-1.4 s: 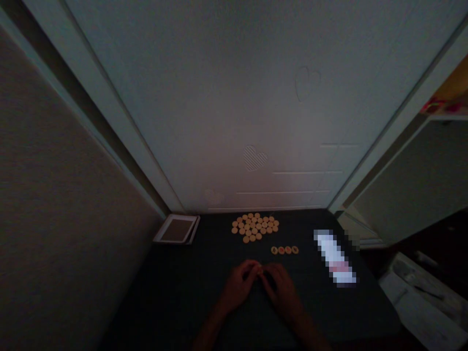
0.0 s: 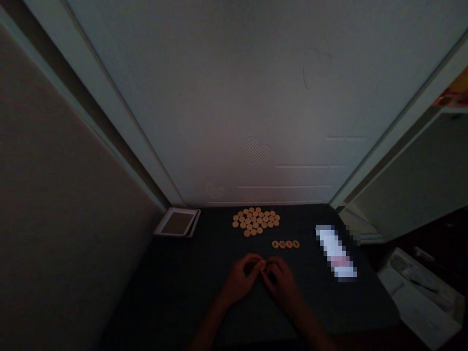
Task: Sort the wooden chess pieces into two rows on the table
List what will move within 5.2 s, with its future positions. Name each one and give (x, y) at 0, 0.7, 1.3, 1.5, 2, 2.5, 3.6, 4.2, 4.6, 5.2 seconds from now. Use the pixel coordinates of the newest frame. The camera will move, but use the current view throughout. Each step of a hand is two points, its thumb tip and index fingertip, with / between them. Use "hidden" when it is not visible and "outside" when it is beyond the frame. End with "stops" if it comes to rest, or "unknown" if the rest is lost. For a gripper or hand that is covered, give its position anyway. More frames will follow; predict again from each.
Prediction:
round wooden chess piece, red character: (263, 264) (262, 264) (262, 263) (262, 264) (262, 262) (262, 262) (268, 255) (268, 244) stops
left hand: (264, 264)/(264, 262) (263, 264)/(265, 263) (263, 264)/(264, 261) (262, 264)/(265, 261) (262, 264)/(263, 261) (262, 264)/(263, 263) (269, 253)/(268, 253) (268, 243)/(268, 244) (268, 244)/(269, 243) (270, 250)/(271, 245)
right hand: (265, 272)/(264, 273) (264, 273)/(262, 273) (265, 272)/(261, 269) (265, 273)/(261, 268) (265, 274)/(261, 270) (265, 274)/(260, 270) (274, 265)/(272, 265) (280, 260)/(277, 246) stops

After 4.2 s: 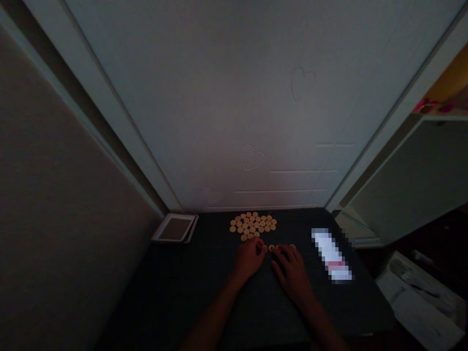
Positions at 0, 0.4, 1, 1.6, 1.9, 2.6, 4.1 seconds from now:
round wooden chess piece, red character: (244, 237) (244, 237) (244, 237) (244, 239) (243, 242) (259, 267) (261, 264)
left hand: (265, 248)/(265, 248) (265, 248)/(266, 248) (267, 254)/(268, 250) (245, 243)/(246, 238) (244, 246)/(246, 244) (259, 270)/(259, 269) (262, 265)/(261, 263)
right hand: (276, 264)/(273, 250) (276, 264)/(273, 250) (276, 264)/(274, 251) (277, 264)/(275, 254) (278, 265)/(275, 253) (263, 276)/(258, 270) (264, 274)/(260, 264)

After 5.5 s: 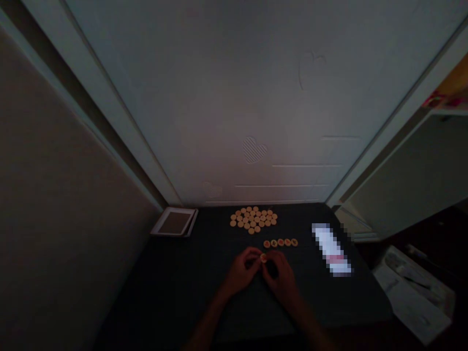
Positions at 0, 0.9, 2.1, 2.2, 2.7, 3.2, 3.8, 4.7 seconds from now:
round wooden chess piece, red character: (263, 257) (297, 253) stops
round wooden chess piece, dark character: (252, 230) (252, 230) (252, 230) (252, 230) (251, 230) (250, 239) (249, 245) (263, 258)
left hand: (263, 260)/(263, 256) (262, 261)/(262, 262) (262, 261)/(262, 261) (263, 261)/(263, 262) (253, 241)/(258, 232) (250, 252)/(251, 251) (251, 248)/(253, 243) (263, 260)/(263, 257)
right hand: (266, 266)/(264, 260) (298, 261)/(297, 255) (298, 256)/(296, 252) (298, 256)/(296, 252) (301, 256)/(299, 250) (294, 264)/(291, 260) (268, 263)/(266, 262) (266, 268)/(263, 265)

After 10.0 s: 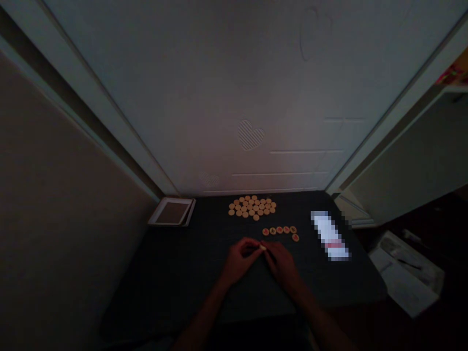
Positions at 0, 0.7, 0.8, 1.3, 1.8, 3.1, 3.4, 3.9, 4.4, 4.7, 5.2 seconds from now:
round wooden chess piece, dark character: (263, 248) (264, 250) (263, 251) (263, 251) (263, 249) (257, 236) (258, 233) stops
round wooden chess piece: (256, 217) (256, 217) (256, 217) (256, 217) (256, 217) (256, 217) (256, 217) (256, 217) (256, 217) (256, 217) (248, 223)
left hand: (262, 251)/(259, 247) (264, 252)/(263, 251) (264, 252)/(263, 251) (262, 250)/(263, 247) (261, 247)/(262, 245) (257, 236)/(258, 235) (256, 234)/(257, 233) (257, 233)/(256, 231) (257, 235)/(257, 230) (251, 227)/(256, 220) (246, 231)/(251, 224)
right hand: (265, 253)/(259, 243) (263, 255)/(262, 253) (263, 255)/(262, 253) (262, 256)/(261, 250) (262, 256)/(261, 245) (265, 251)/(262, 239) (266, 251)/(261, 246) stops

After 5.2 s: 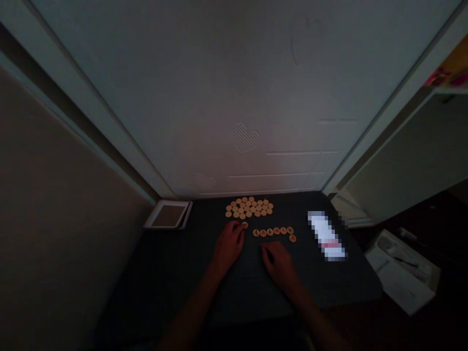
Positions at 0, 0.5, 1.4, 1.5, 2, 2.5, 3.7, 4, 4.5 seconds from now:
round wooden chess piece: (245, 225) (243, 229) (257, 255) (256, 254) (256, 252) (254, 251) (262, 245) (264, 243) (279, 245)
left hand: (243, 233)/(248, 226) (244, 234)/(245, 232) (257, 256)/(258, 253) (258, 256)/(258, 253) (255, 252)/(257, 250) (256, 253)/(255, 252) (252, 247)/(258, 234) (251, 247)/(256, 234) (250, 247)/(255, 237)
right hand: (265, 251)/(259, 248) (264, 251)/(258, 248) (258, 258)/(256, 253) (258, 258)/(256, 254) (258, 258)/(256, 250) (259, 260)/(253, 247) (265, 250)/(260, 244) (266, 249)/(263, 243) (280, 250)/(277, 244)

